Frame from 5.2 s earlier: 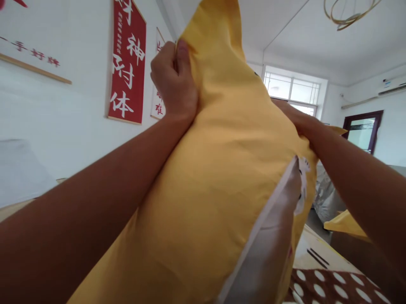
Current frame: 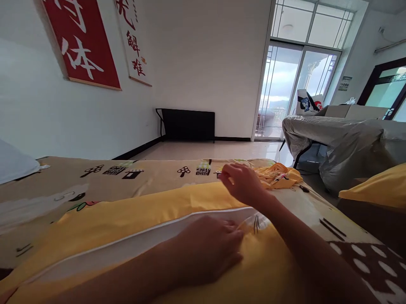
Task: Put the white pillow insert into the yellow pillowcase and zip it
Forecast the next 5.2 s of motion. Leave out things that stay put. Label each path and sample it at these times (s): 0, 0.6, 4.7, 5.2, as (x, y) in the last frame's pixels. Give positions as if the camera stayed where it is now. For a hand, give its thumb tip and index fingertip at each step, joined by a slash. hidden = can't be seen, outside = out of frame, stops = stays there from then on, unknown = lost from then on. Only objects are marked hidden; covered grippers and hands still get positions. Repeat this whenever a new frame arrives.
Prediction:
yellow pillowcase: (165, 241) (197, 209) (177, 222) (177, 222)
white pillow insert: (140, 245) (209, 227) hidden hidden
right hand: (224, 176)/(226, 178) (245, 217)/(231, 194) (255, 197)/(249, 190) (262, 194)/(258, 194)

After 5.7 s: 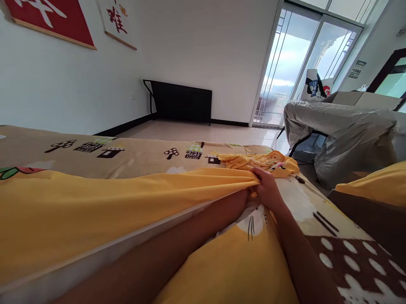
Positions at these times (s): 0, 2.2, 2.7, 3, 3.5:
yellow pillowcase: (143, 218) (148, 224) (150, 222) (147, 207) (145, 219)
right hand: (252, 186)/(247, 180) (262, 189)/(253, 180) (257, 188)/(252, 183) (251, 183)/(248, 178) (251, 186)/(245, 177)

